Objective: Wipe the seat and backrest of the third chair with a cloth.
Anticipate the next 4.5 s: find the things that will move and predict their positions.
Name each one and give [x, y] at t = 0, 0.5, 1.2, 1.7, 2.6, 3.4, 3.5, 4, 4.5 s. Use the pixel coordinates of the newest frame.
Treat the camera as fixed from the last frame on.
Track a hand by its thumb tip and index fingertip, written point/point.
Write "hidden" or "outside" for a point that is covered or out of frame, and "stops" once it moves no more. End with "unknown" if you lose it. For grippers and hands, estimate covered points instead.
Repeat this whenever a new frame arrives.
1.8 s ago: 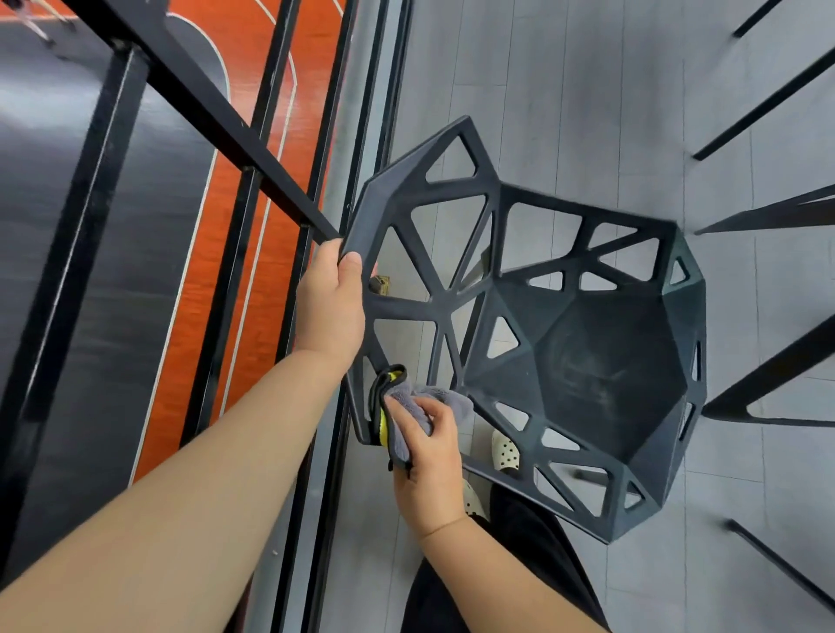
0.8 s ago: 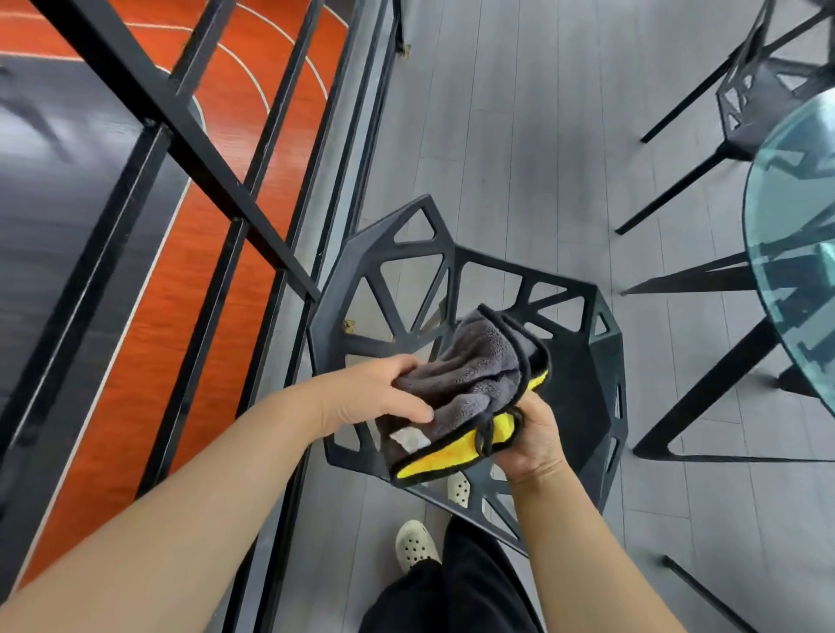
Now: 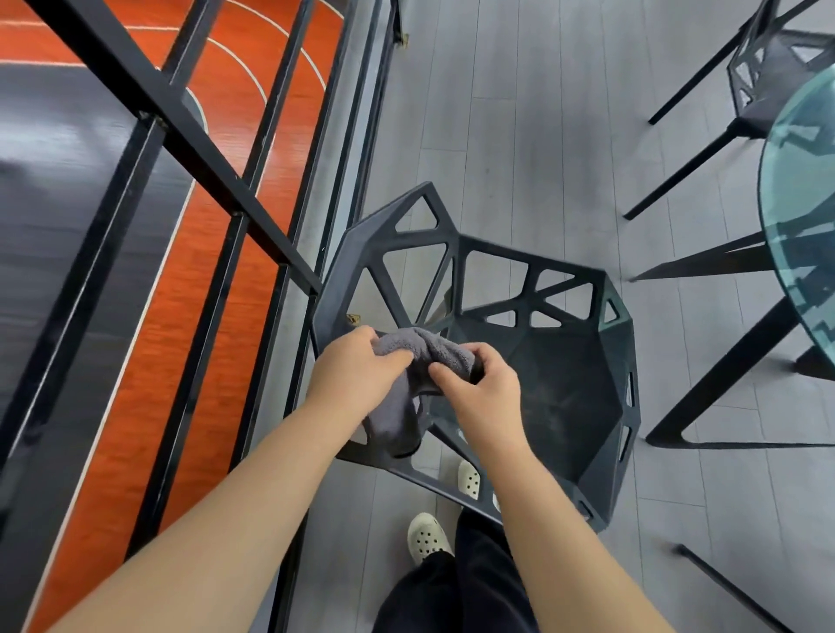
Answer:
gray and yellow cloth: [410, 378] [360, 335] [416, 336] [387, 273] [432, 229] [386, 228] [399, 229] [449, 189] [454, 239]
left hand: [405, 342]/[381, 352] [338, 268]/[333, 237] [334, 278]/[328, 236] [334, 276]/[331, 235] [338, 278]/[330, 238] [336, 282]/[326, 244] stops
right hand: [431, 369]/[444, 356] [359, 363]/[373, 309] [422, 357]/[416, 326] [392, 292]/[397, 260] [440, 238]/[449, 200] [390, 243]/[374, 228] [400, 237]/[390, 235] [453, 208]/[450, 179] [456, 259]/[447, 231]

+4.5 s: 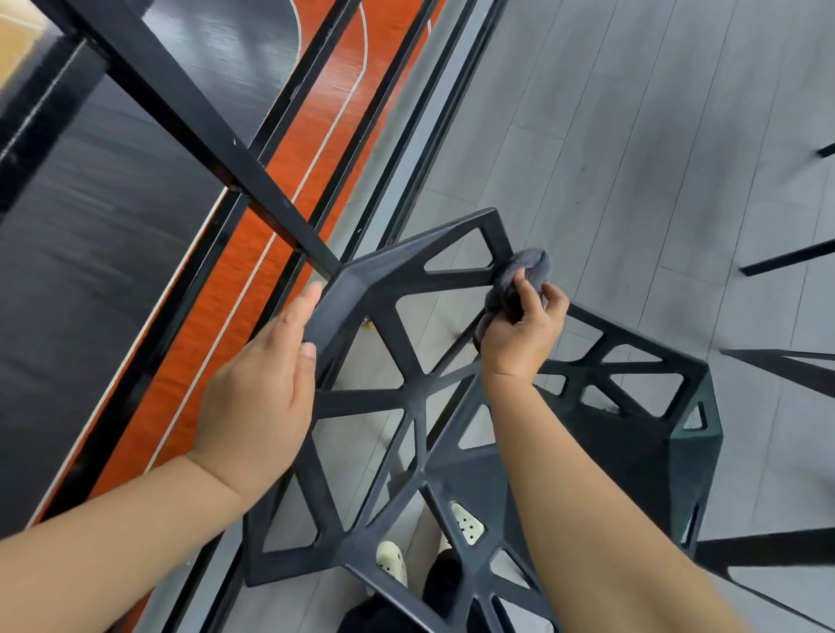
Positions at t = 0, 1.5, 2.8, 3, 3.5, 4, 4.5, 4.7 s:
gray and yellow cloth: [514, 286] [420, 411] [324, 598] [352, 567] [414, 586] [457, 527] [461, 520] [466, 526]
left hand: [313, 341]/[313, 283] [300, 345]/[310, 284] [297, 350]/[308, 288] [296, 347]/[306, 284] [347, 412]/[373, 402] [430, 539]/[425, 544] [449, 513]/[473, 518] [424, 533]/[453, 526]
right hand: [509, 313]/[508, 273] [437, 443]/[417, 410] outside/[294, 614] [341, 610]/[334, 583] [426, 605]/[430, 583] [444, 537]/[451, 501] [459, 536]/[463, 491] [462, 522]/[481, 493]

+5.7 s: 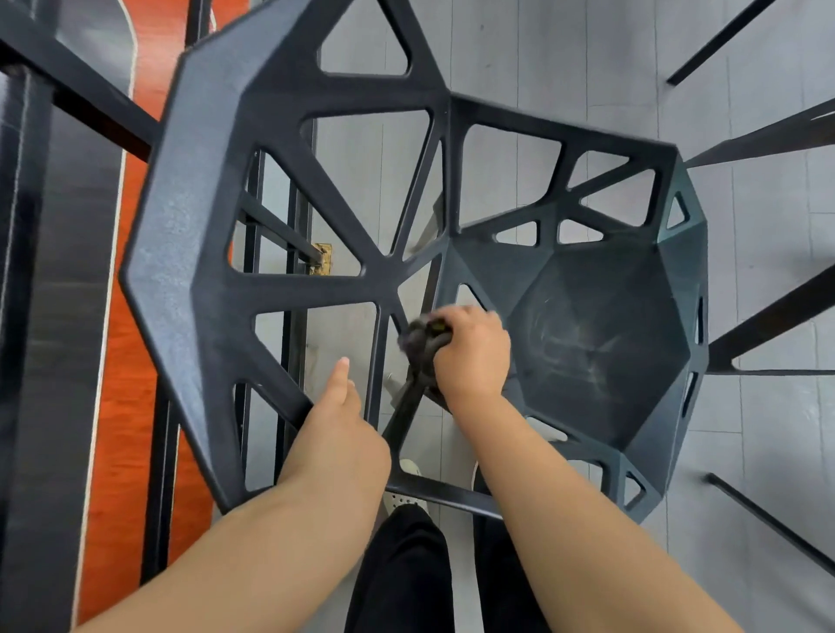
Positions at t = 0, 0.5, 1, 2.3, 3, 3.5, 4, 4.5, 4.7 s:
gray and yellow cloth: [424, 342] [430, 376] [421, 425] [517, 477] [448, 334] [537, 404] [469, 257] [466, 309] [477, 228]
right hand: [460, 335]/[432, 312] [443, 406]/[428, 386] [436, 436]/[407, 426] [521, 499]/[496, 477] [443, 348]/[421, 329] [542, 468]/[512, 443] [468, 268]/[449, 252] [451, 335]/[449, 337] [494, 225]/[470, 219]

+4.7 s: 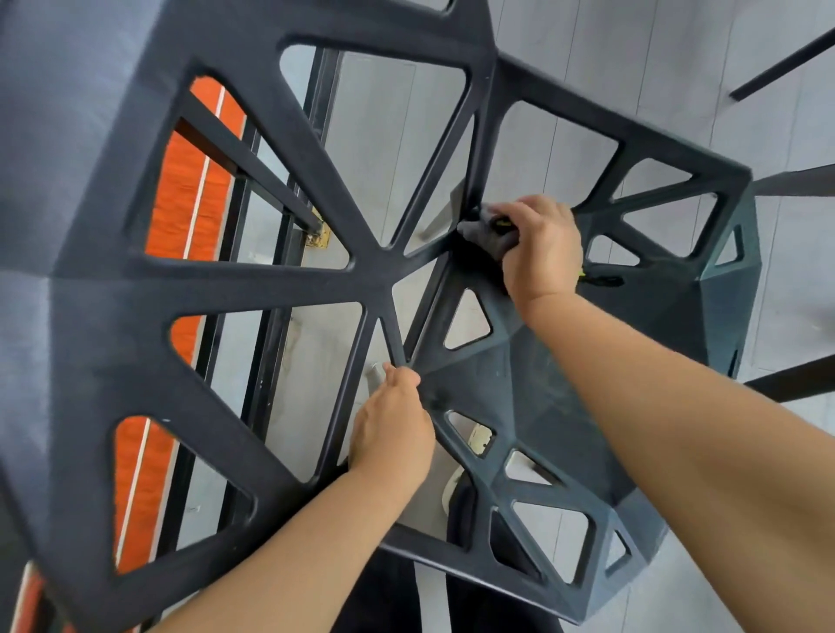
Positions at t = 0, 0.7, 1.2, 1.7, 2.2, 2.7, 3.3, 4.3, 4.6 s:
gray and yellow cloth: [498, 232] [423, 284] [540, 59] [490, 136] [527, 253] [619, 252] [518, 399] [543, 380] [675, 458]
left hand: [404, 396]/[413, 377] [409, 405]/[422, 402] [433, 385]/[428, 334] [431, 386]/[425, 336] [422, 386]/[395, 346] [446, 364]/[430, 315] [429, 357]/[421, 299] [425, 362]/[422, 300] [431, 366]/[426, 306]
right hand: [519, 233]/[492, 220] [442, 298]/[417, 279] [557, 90]/[561, 13] [502, 185]/[490, 132] [517, 296]/[505, 287] [638, 281]/[616, 262] [501, 460]/[481, 438] [525, 445]/[502, 422] [641, 514]/[625, 499]

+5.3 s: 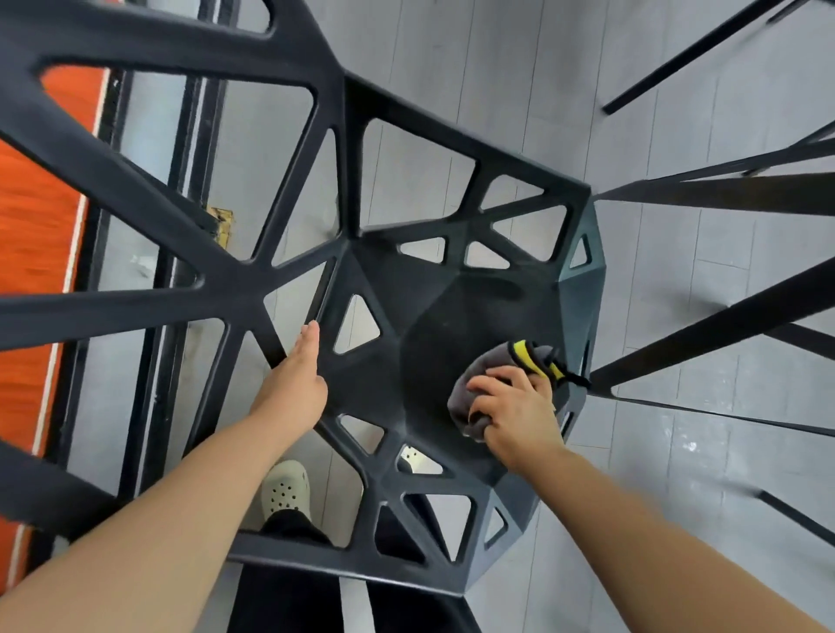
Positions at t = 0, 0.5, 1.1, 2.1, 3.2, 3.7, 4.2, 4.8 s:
gray and yellow cloth: [502, 378] [479, 275] [568, 297] [498, 312] [451, 408] [515, 464] [586, 327] [498, 436]
left hand: [308, 373]/[309, 313] [377, 358]/[382, 313] [356, 366]/[396, 325] [354, 373]/[397, 328] [351, 360]/[401, 328] [365, 372]/[400, 330] [369, 377]/[400, 331] [380, 376]/[402, 333]
right hand: [479, 424]/[467, 423] [457, 307]/[436, 289] [555, 333]/[536, 320] [473, 330]/[463, 308] [404, 447]/[395, 415] [477, 508]/[470, 480] [567, 331]/[557, 322] [459, 491]/[455, 472]

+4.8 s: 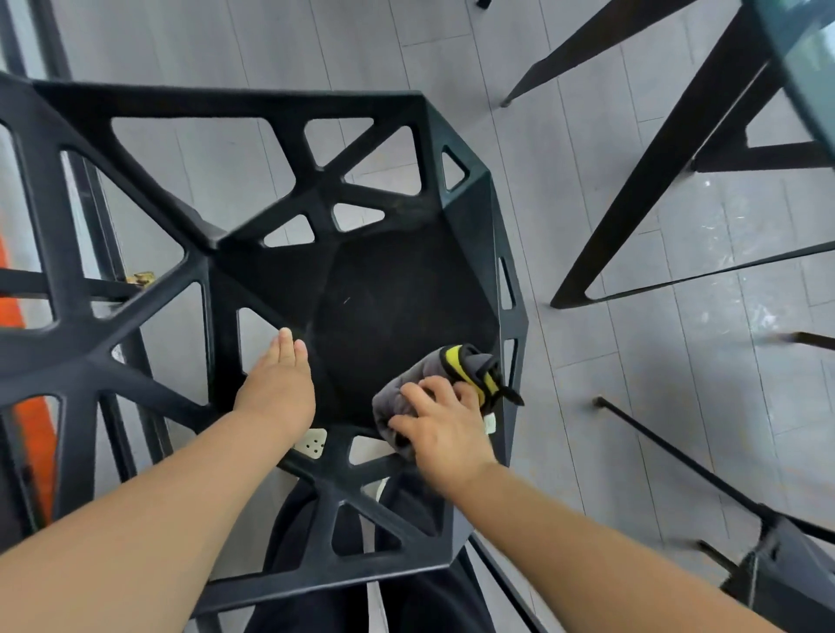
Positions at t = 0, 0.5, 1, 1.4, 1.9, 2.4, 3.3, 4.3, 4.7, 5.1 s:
gray and yellow cloth: [434, 390] [469, 348] [476, 339] [502, 348] [515, 372] [493, 179] [337, 199] [357, 174] [348, 185] [442, 50]
left hand: [282, 380]/[296, 327] [287, 382]/[297, 330] [294, 382]/[297, 331] [325, 377]/[308, 330] [460, 364]/[456, 276] [409, 276]/[373, 197] [212, 155]/[218, 46] [198, 112]/[216, 52] [189, 122]/[208, 44] [181, 127]/[210, 47]
right hand: [411, 460]/[399, 443] [441, 401]/[426, 380] [461, 355]/[446, 340] [512, 374]/[490, 352] [502, 388]/[499, 358] [485, 193]/[477, 178] [301, 238]/[297, 247] [319, 204]/[311, 211] [318, 211]/[318, 227] [436, 73]/[426, 57]

